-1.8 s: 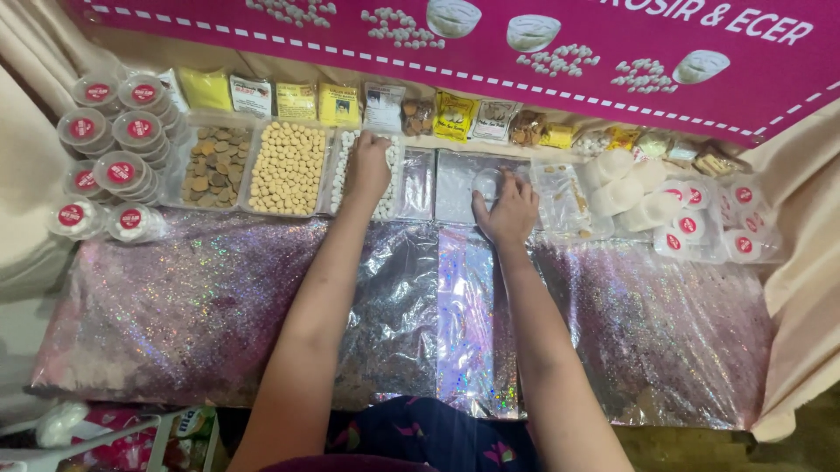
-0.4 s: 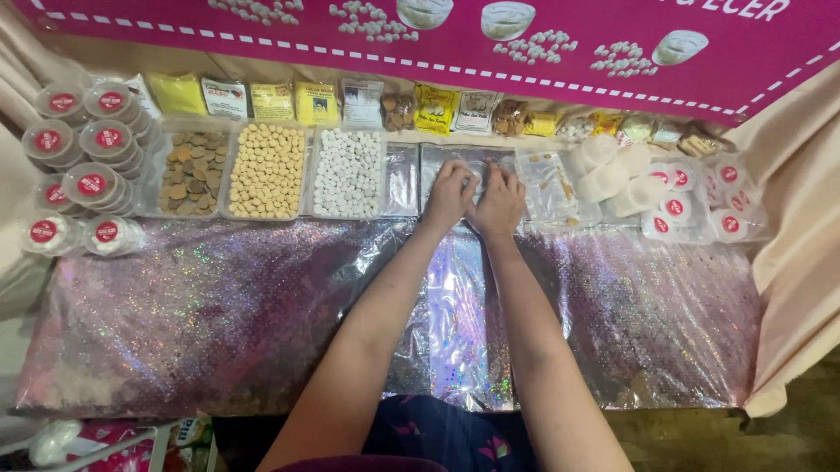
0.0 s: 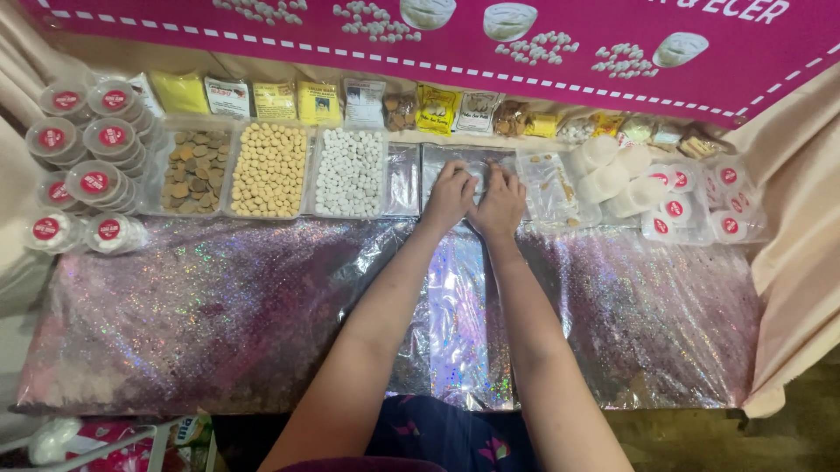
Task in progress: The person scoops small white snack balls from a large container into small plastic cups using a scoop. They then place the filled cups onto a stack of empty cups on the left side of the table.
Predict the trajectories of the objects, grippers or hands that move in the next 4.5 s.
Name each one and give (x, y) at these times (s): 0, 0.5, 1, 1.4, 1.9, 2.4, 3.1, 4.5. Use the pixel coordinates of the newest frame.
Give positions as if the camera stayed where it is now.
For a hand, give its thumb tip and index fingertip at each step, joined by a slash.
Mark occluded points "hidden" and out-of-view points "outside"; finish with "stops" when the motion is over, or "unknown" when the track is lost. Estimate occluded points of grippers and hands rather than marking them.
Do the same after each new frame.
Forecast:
left hand: (478, 177)/(472, 184) (477, 175)/(472, 183) (477, 176)/(474, 184) (477, 173)/(470, 183) (481, 178)/(472, 186) (480, 178)/(473, 187) (484, 181)/(483, 184) (359, 142)/(362, 142)

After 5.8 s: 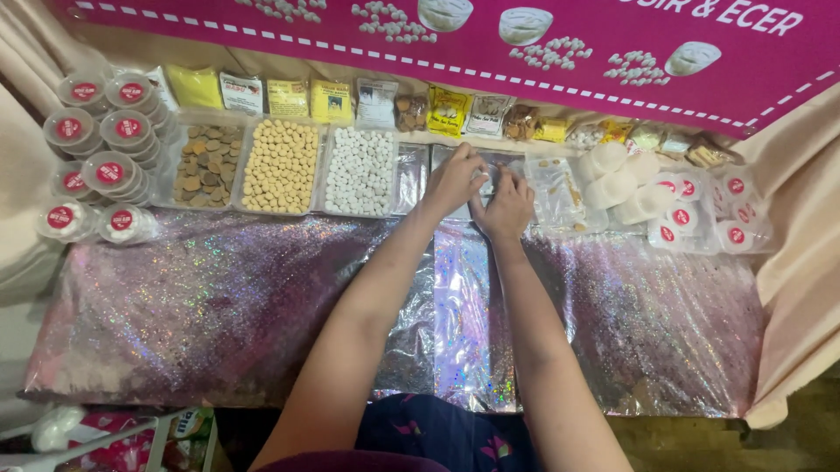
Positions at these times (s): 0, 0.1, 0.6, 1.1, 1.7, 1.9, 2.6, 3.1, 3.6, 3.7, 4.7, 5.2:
left hand: (487, 179)/(484, 175) (486, 183)/(482, 179) (484, 184)/(481, 188) (483, 169)/(478, 187) (484, 175)/(477, 191) (482, 178)/(477, 193) (481, 168)/(479, 177) (412, 135)/(414, 124) (378, 150)/(382, 146) (380, 150)/(384, 147) (363, 155)/(368, 149) (441, 153)/(445, 140)

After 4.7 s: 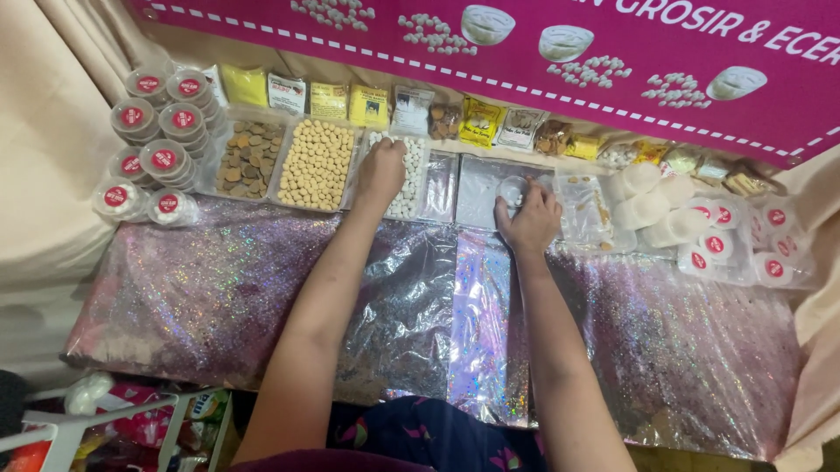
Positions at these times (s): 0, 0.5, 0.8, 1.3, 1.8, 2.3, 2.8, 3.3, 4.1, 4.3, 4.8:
left hand: (397, 161)/(401, 155) (473, 163)/(478, 151) (510, 188)/(514, 180) (512, 197)/(514, 192) (501, 196)/(507, 191) (504, 201)/(506, 199) (502, 200)/(507, 199) (505, 200)/(506, 201) (501, 199)/(511, 194) (503, 183)/(515, 177) (406, 144)/(411, 134)

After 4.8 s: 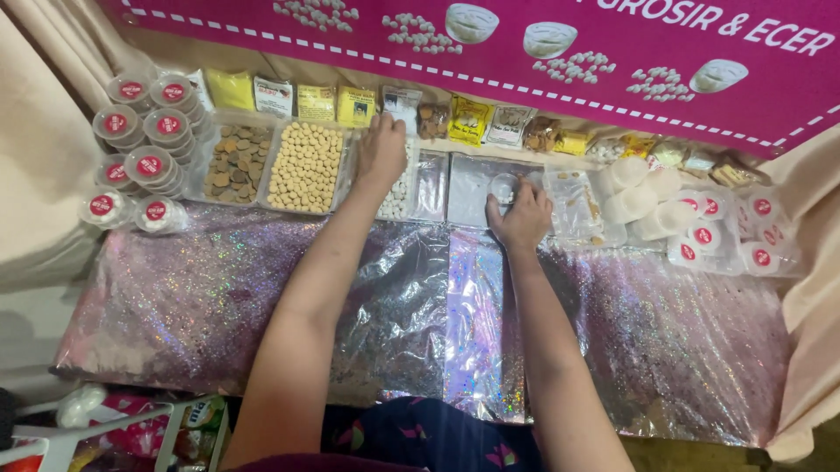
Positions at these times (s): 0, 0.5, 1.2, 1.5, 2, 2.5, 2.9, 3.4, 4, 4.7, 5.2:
handful of small white balls: hidden hidden hidden (477, 157) (497, 188) (504, 192) hidden hidden hidden hidden hidden
left hand: (394, 145)/(399, 135) (367, 143)/(367, 140) (415, 134)/(412, 126) (481, 161)/(474, 154) (505, 191)/(500, 185) (498, 186)/(499, 186) (497, 191)/(501, 190) (497, 192)/(500, 192) (498, 191)/(499, 194) (501, 190)/(499, 194) (501, 187)/(501, 187)

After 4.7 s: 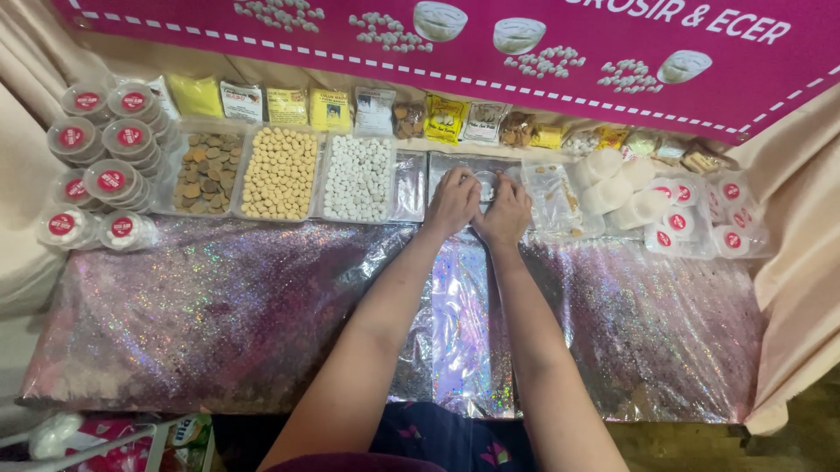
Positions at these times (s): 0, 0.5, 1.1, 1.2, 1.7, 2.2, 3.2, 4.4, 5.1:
left hand: (479, 186)/(477, 190) (479, 184)/(479, 183) (474, 152)/(479, 131) (456, 140)/(460, 121) (347, 174)/(349, 172) (352, 177)/(349, 173) (364, 134)/(360, 124) (482, 182)/(476, 181) (479, 180)/(479, 182)

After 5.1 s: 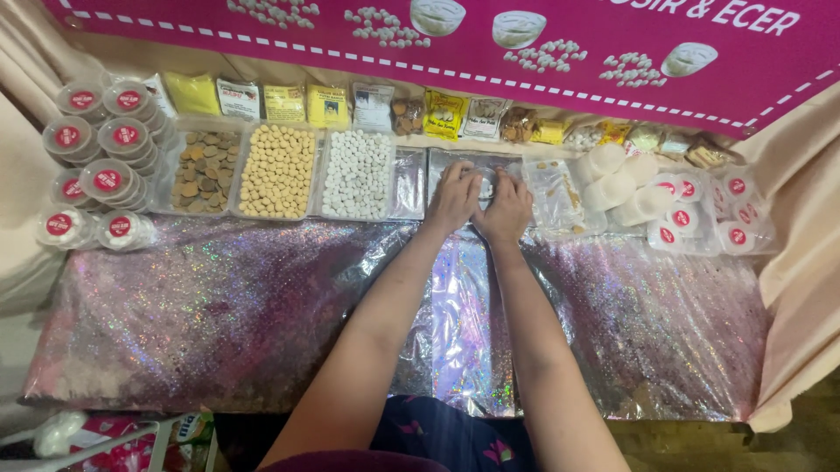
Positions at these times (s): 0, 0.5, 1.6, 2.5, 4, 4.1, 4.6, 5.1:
left hand: (480, 176)/(480, 179) (483, 180)/(480, 183) (486, 185)/(483, 187) (485, 169)/(485, 165) (351, 163)/(354, 163) (350, 163)/(353, 165) (410, 157)/(417, 145) (470, 172)/(477, 160)

